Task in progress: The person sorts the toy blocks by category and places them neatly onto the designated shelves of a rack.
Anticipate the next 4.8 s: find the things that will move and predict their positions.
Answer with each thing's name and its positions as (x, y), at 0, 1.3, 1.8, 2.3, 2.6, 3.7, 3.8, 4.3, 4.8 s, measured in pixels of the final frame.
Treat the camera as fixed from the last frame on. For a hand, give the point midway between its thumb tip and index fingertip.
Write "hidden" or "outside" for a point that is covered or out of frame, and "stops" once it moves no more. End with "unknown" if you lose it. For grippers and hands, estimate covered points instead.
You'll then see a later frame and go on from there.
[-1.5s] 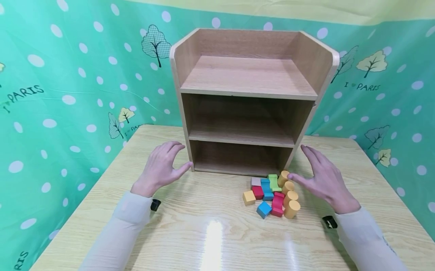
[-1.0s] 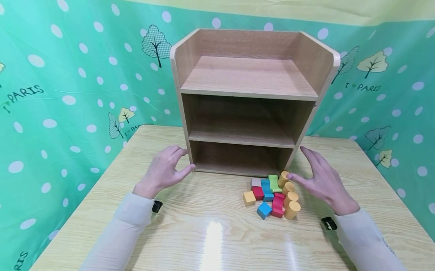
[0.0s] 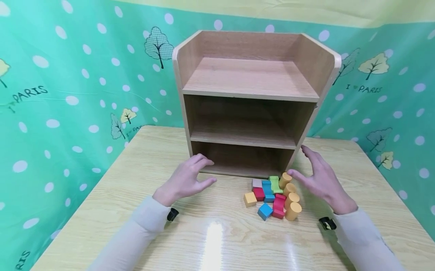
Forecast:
left hand: (212, 174) (232, 183) (240, 189) (247, 194) (250, 194) (252, 200) stops
right hand: (295, 159) (291, 146) (292, 144) stops

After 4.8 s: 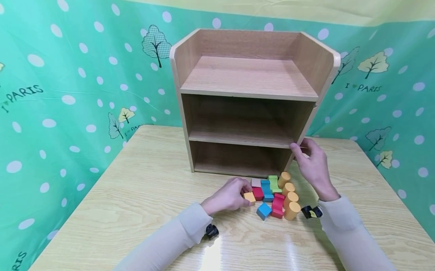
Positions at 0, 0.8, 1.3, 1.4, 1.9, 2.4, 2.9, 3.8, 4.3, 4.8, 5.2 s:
yellow wooden cube: (249, 198) (247, 199) (247, 200) (247, 200) (247, 199) (248, 193) (252, 185) (266, 162) (274, 145) (281, 127) (289, 114)
left hand: (249, 201) (248, 203) (246, 203) (247, 203) (247, 202) (248, 195) (253, 187) (267, 163) (276, 145) (283, 125) (291, 113)

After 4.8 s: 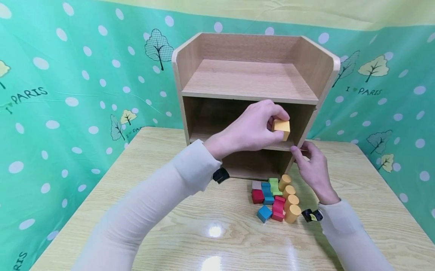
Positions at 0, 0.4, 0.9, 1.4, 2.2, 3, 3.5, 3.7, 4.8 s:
yellow wooden cube: (281, 129) (289, 117) (294, 99) (300, 91) (298, 87) stops
left hand: (283, 128) (291, 116) (296, 96) (302, 86) (300, 83) (299, 82) (289, 85) (286, 89) (281, 126)

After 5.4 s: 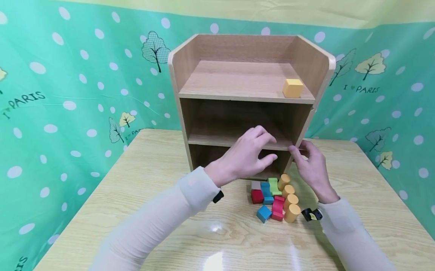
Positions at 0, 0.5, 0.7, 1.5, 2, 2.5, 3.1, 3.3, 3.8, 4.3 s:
left hand: (274, 151) (267, 167) (265, 172) (260, 182) (258, 186) (257, 188) (256, 189) (256, 189) (253, 189) (251, 188)

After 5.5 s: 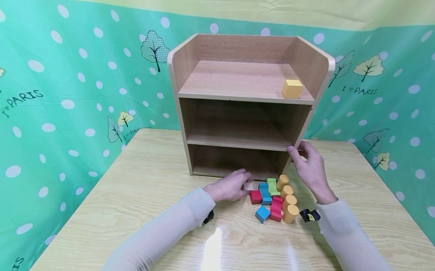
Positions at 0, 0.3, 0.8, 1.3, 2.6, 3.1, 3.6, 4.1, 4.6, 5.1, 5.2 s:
pale gray wooden cube: (249, 186) (249, 187) (248, 187) (248, 186) (252, 176) (253, 169) (258, 161) (260, 152) (264, 144) (266, 133) (266, 131)
left hand: (249, 188) (248, 189) (248, 189) (249, 188) (252, 178) (253, 171) (257, 162) (260, 153) (264, 144) (265, 132) (266, 129)

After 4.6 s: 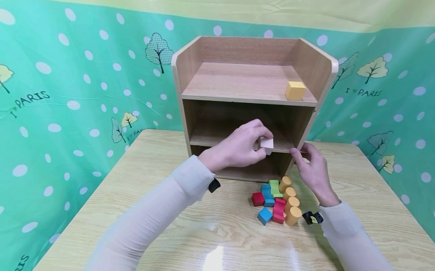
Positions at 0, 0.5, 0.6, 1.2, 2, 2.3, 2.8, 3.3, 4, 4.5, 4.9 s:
pale gray wooden cube: (266, 145) (268, 134) (269, 133) (272, 119) (271, 92) stops
left hand: (266, 145) (268, 133) (268, 131) (271, 116) (269, 89) (269, 87) (268, 84) (268, 84) (264, 83) (259, 88) (262, 99)

